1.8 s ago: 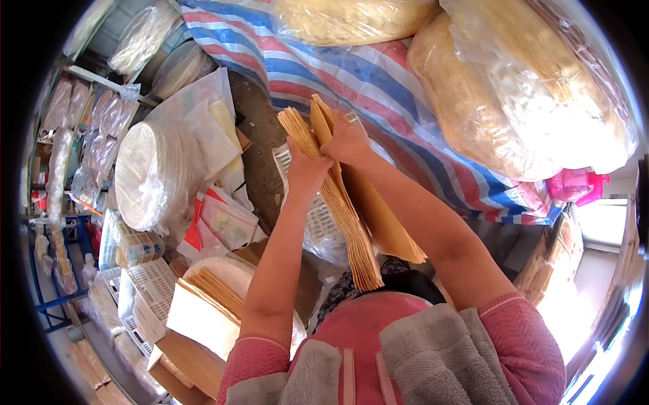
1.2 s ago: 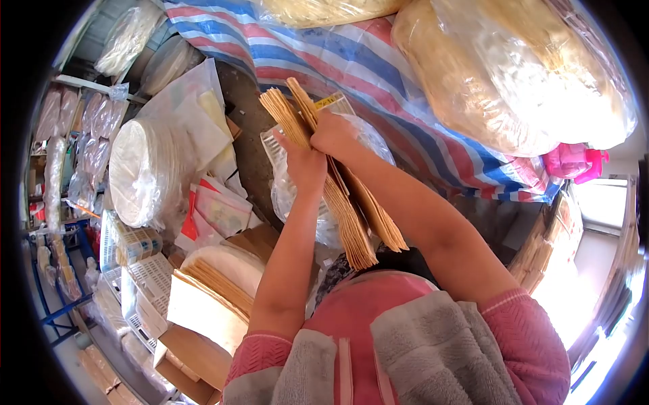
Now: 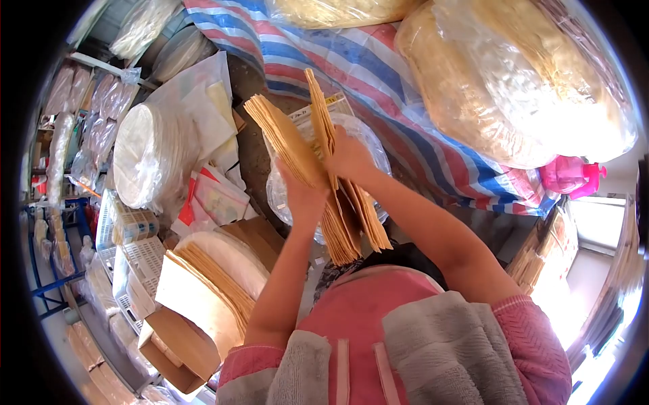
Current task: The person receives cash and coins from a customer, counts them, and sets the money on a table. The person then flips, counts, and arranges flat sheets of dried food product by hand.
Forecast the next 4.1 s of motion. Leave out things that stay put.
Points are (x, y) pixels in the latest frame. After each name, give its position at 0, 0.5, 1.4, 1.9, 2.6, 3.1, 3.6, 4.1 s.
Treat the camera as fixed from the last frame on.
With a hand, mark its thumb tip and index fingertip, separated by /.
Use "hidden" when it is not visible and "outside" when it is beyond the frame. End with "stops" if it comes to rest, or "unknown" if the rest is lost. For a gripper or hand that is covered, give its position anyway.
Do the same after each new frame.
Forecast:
thick stack of dried tan sheets: (307, 172) (298, 178) (251, 204) (273, 189) (276, 192) (278, 200) (276, 209) (279, 209)
left hand: (322, 177)/(274, 157) (322, 205)/(278, 178) (241, 262)/(208, 232) (281, 232)/(249, 208) (293, 219)/(276, 189) (291, 219)/(278, 192) (300, 242)/(278, 200) (299, 244)/(279, 201)
right hand: (329, 158)/(341, 129) (351, 181)/(344, 153) (381, 161)/(371, 143) (376, 158)/(382, 143) (286, 200)/(296, 171) (298, 239)/(300, 195) (300, 261)/(300, 205) (308, 260)/(300, 212)

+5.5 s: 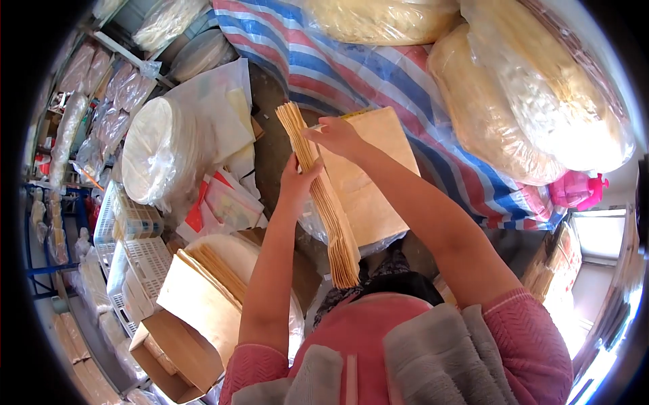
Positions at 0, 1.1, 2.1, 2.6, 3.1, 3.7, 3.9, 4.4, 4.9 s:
thick stack of dried tan sheets: (327, 197) (329, 187) (330, 188) (327, 194) (321, 204) (285, 206) (280, 210) (299, 216) (320, 215)
batch of dried tan sheets: hidden hidden hidden (327, 170) (326, 185) (304, 198) (300, 196) (317, 202) (335, 204)
left hand: (321, 163)/(312, 154) (315, 134)/(311, 133) (312, 136)/(296, 125) (323, 152)/(285, 133) (321, 173)/(287, 161) (293, 209)/(261, 195) (294, 213)/(258, 202) (304, 216)/(277, 201) (338, 238)/(308, 213)
right hand: (304, 133)/(322, 122) (318, 124)/(318, 130) (308, 125)/(315, 131) (316, 145)/(321, 148) (319, 166)/(323, 167) (299, 192)/(302, 193) (298, 196)/(301, 194) (314, 198)/(319, 195) (338, 227)/(341, 222)

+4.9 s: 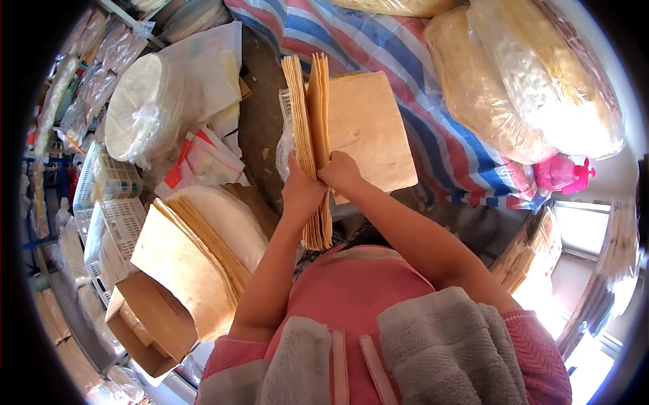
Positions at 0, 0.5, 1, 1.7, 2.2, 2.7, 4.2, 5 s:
thick stack of dried tan sheets: (306, 154) (304, 156) (304, 152) (271, 150) (299, 173) (318, 168) (368, 189) (318, 183)
batch of dried tan sheets: (322, 147) (322, 152) (323, 147) (299, 136) (310, 145) (325, 135) (375, 155) (426, 20)
left hand: (324, 178)/(295, 152) (327, 178)/(304, 157) (324, 172)/(304, 153) (311, 179)/(292, 160) (251, 191)/(266, 174) (293, 170)/(304, 160) (332, 174)/(342, 171) (291, 219)/(282, 201)
right hand: (323, 170)/(327, 166) (325, 172)/(329, 170) (325, 169)/(328, 162) (273, 124)/(276, 122) (352, 151)/(322, 142) (383, 146)/(373, 132) (403, 179)/(386, 160) (485, 29)/(480, 16)

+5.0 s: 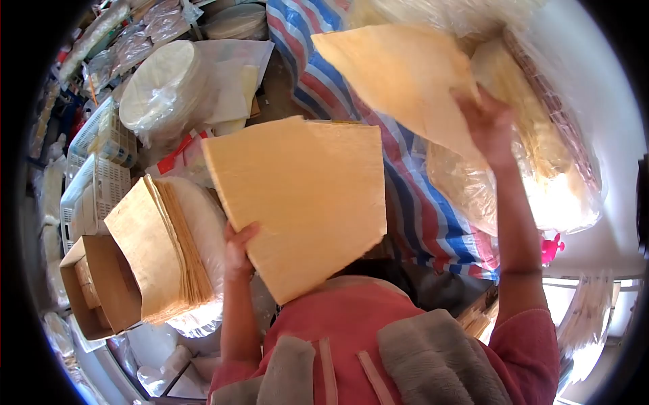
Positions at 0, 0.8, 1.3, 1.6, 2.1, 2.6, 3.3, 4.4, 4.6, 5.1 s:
thick stack of dried tan sheets: (287, 205) (256, 212) (285, 200) (287, 197) stops
batch of dried tan sheets: (411, 86) (344, 174) stops
left hand: (256, 227)/(253, 211) (249, 210)/(242, 197) (294, 219)/(287, 193) (292, 210)/(287, 190) (293, 211)/(290, 192) (292, 210)/(289, 191) (308, 241)/(291, 204) (315, 231)/(298, 204) (314, 231)/(298, 205) (311, 225)/(292, 197)
right hand: (457, 98)/(457, 87) (274, 234)/(278, 206) (289, 236)/(296, 202) (293, 224)/(302, 195) (294, 212)/(297, 189) (307, 236)/(308, 225) (312, 243)/(317, 242) (304, 222)/(305, 209) (307, 213)/(308, 208) (305, 199)/(308, 198)

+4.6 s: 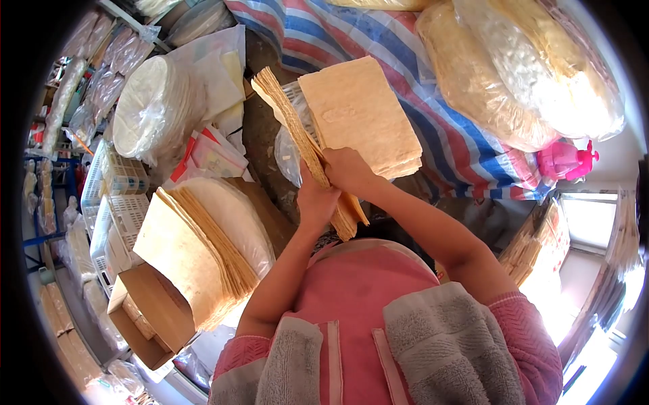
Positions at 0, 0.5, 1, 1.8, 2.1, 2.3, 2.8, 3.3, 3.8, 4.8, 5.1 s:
thick stack of dried tan sheets: (308, 155) (306, 152) (299, 151) (296, 161) (298, 162) (300, 159) (302, 157) (301, 160) (297, 163) (298, 157) (297, 157)
thin batch of dried tan sheets: (333, 170) (330, 164) (326, 160) (318, 147) (341, 119) (360, 118) (349, 121) stops
left hand: (341, 182)/(316, 160) (336, 176)/(308, 152) (322, 161)/(283, 133) (289, 150)/(261, 130) (294, 148)/(267, 128) (306, 165)/(293, 146) (304, 166)/(301, 152) (307, 172)/(302, 155) (306, 173)/(303, 157) (311, 157)/(292, 143) (307, 158)/(293, 143)
right hand: (329, 165)/(328, 160) (322, 152)/(326, 149) (323, 156)/(324, 153) (326, 144)/(332, 141) (372, 109)/(376, 103) (401, 99)/(404, 97) (312, 191)/(313, 152) (319, 182)/(315, 158) (321, 176)/(309, 160) (302, 158)/(308, 150) (300, 138)/(302, 130)

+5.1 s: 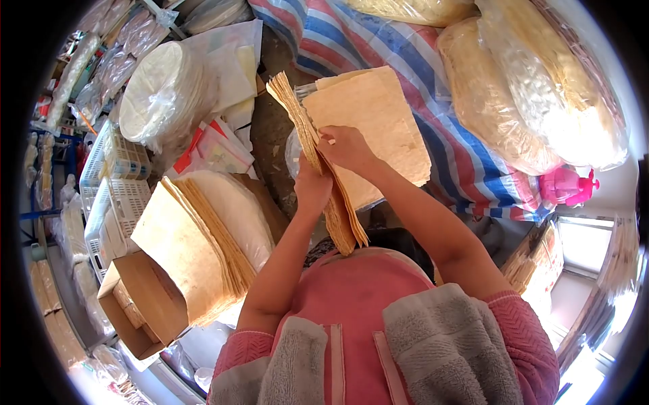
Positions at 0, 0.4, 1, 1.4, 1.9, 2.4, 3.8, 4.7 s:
thick stack of dried tan sheets: (315, 162) (314, 163) (319, 162) (319, 163) (317, 164) (303, 172) (323, 158) (317, 161)
thin batch of dried tan sheets: (338, 182) (335, 178) (339, 169) (341, 170) (342, 171) (333, 163) (381, 134) (381, 134)
left hand: (326, 164)/(313, 147) (323, 169)/(310, 147) (336, 162)/(318, 145) (331, 170)/(313, 147) (328, 170)/(309, 147) (310, 180)/(285, 162) (336, 163)/(316, 141) (328, 170)/(312, 148)
right hand: (320, 143)/(322, 135) (316, 139)/(321, 129) (329, 151)/(328, 150) (347, 179)/(348, 176) (354, 184)/(353, 182) (356, 179)/(356, 175) (336, 166)/(332, 151) (324, 152)/(331, 150)

